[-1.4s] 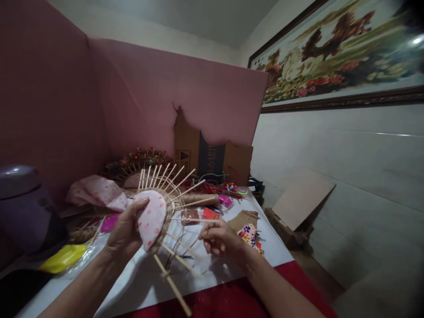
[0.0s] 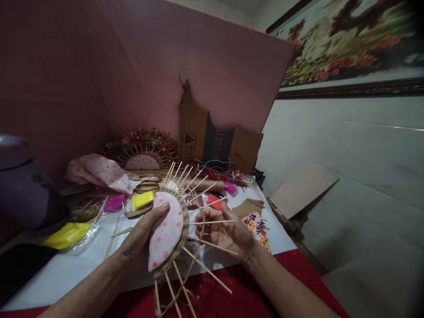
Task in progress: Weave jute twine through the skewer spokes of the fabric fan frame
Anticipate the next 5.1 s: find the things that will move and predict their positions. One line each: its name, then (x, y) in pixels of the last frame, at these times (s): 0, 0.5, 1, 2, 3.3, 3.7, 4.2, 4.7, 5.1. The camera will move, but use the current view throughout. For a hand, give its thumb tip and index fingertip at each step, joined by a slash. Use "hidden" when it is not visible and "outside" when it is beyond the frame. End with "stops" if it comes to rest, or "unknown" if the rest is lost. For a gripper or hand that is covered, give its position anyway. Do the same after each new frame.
pink fabric fan frame with skewer spokes: (171, 231) (174, 233) (174, 235) (178, 242) (172, 233) (170, 232) (169, 227) stops
jute twine strand: (199, 240) (204, 242) (204, 241) (212, 244) (201, 238) stops
left hand: (174, 212)/(183, 217) (179, 217)/(190, 220) (178, 218)/(188, 222) (185, 223)/(186, 229) (176, 215)/(183, 219) (172, 213)/(181, 218) (171, 211)/(176, 213) stops
right hand: (222, 198)/(201, 217) (226, 194)/(205, 210) (227, 193)/(209, 208) (234, 192)/(209, 201) (223, 197)/(204, 213) (221, 200)/(202, 214) (219, 200)/(198, 219) (222, 199)/(198, 217) (223, 199)/(199, 215)

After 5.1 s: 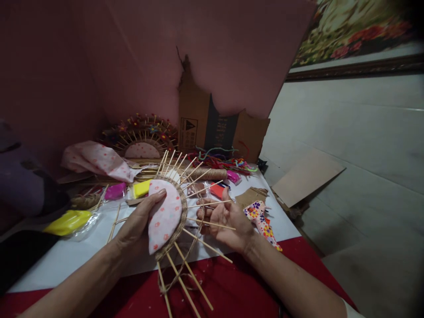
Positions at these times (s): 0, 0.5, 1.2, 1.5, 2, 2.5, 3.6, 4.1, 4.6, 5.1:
pink fabric fan frame with skewer spokes: (169, 215) (171, 217) (172, 222) (173, 225) (175, 228) (178, 234) (184, 241) (184, 241) (184, 241) (174, 231)
jute twine strand: (199, 226) (202, 228) (204, 228) (207, 228) (210, 229) (216, 233) (222, 238) (222, 239) (221, 238) (209, 231)
left hand: (168, 198)/(178, 201) (173, 201)/(181, 205) (177, 204)/(180, 211) (178, 207)/(180, 207) (180, 210)/(181, 213) (185, 214)/(188, 216) (194, 221)/(191, 225) (195, 222)/(193, 226) (198, 221)/(194, 224) (183, 212)/(188, 219)
right hand: (225, 187)/(201, 203) (225, 187)/(202, 204) (229, 184)/(207, 200) (227, 185)/(207, 202) (231, 183)/(210, 201) (235, 181)/(209, 190) (240, 178)/(212, 184) (241, 177)/(212, 184) (241, 177)/(213, 183) (232, 183)/(209, 193)

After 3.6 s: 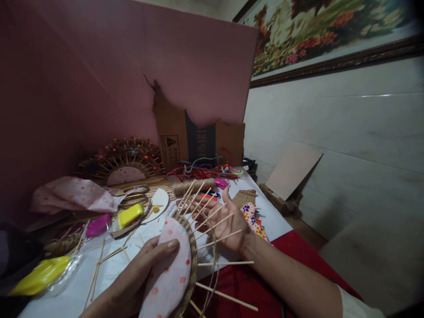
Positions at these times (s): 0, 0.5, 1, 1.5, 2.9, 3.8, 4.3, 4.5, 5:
pink fabric fan frame with skewer spokes: (174, 268) (173, 268) (173, 268) (164, 258) (160, 249) (145, 236) stops
jute twine strand: (215, 254) (214, 255) (214, 254) (202, 249) (194, 247) (176, 244) (176, 239) (180, 240) (183, 242)
left hand: (183, 242)/(181, 247) (183, 244)/(182, 248) (185, 242)/(183, 246) (171, 235)/(178, 241) (162, 230)/(172, 232) (143, 221)/(150, 221) (142, 221)/(145, 217) (145, 221)/(149, 219) (152, 231)/(154, 223)
right hand: (224, 187)/(196, 199) (224, 186)/(197, 199) (224, 186)/(197, 198) (218, 193)/(196, 209) (214, 197)/(193, 218) (192, 227)/(187, 230) (193, 217)/(186, 226) (194, 215)/(188, 226) (195, 214)/(190, 224)

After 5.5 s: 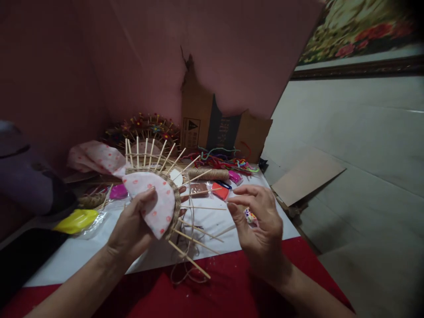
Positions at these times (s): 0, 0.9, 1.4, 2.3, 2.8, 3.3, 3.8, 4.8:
pink fabric fan frame with skewer spokes: (156, 201) (153, 200) (155, 200) (169, 212) (172, 217) (174, 219) (174, 221) (176, 222)
jute twine strand: (192, 225) (194, 226) (198, 227) (206, 229) (206, 227) (207, 224) (207, 225) (209, 219)
left hand: (157, 193)/(164, 189) (160, 195)/(162, 187) (165, 197)/(172, 187) (180, 210)/(185, 206) (184, 216)/(187, 211) (186, 216)/(192, 212) stops
right hand: (233, 206)/(231, 207) (193, 254)/(187, 245) unknown

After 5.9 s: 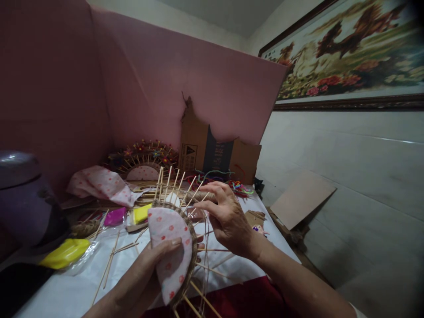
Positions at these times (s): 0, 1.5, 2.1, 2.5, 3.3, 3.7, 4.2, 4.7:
jute twine strand: (207, 247) (207, 248) (207, 245) (206, 244) (205, 256) stops
right hand: (208, 211)/(195, 209) (214, 217)/(198, 217) (208, 212)/(194, 208) (217, 215)/(200, 211) (215, 244)/(200, 245) (212, 236)/(201, 241) (218, 233)/(205, 238) (235, 220)/(228, 216)

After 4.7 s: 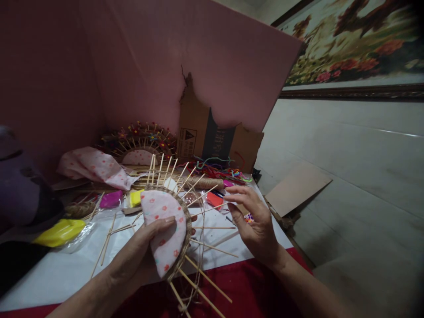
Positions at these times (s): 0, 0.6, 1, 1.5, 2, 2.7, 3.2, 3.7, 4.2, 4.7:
pink fabric fan frame with skewer spokes: (168, 229) (167, 230) (169, 231) (169, 231) (201, 215) (213, 203) (172, 224) (174, 242) (177, 245) (179, 248)
floral hot glue gun: (250, 218) (250, 218) (254, 226) (259, 223) (260, 232) (307, 227) (320, 216) (239, 223) (240, 211) (237, 210)
small brown cardboard scrap: (252, 205) (252, 205) (252, 205) (243, 211) (238, 217) (250, 221) (231, 229) stops
left hand: (181, 223)/(187, 224) (176, 223)/(181, 221) (178, 223)/(182, 221) (177, 223)/(181, 221) (202, 203)/(209, 204) (215, 195)/(220, 193) (178, 217)/(181, 215) (183, 230)/(184, 235) (186, 231)/(185, 237) (189, 234)/(186, 242)
right hand: (233, 205)/(226, 202) (260, 203)/(260, 209) (251, 235)/(254, 219) (263, 233)/(257, 218) (258, 240)/(252, 223) (285, 232)/(288, 227) (283, 223)/(273, 224) (237, 236)/(240, 267) (241, 222)/(243, 254) (236, 222)/(236, 245)

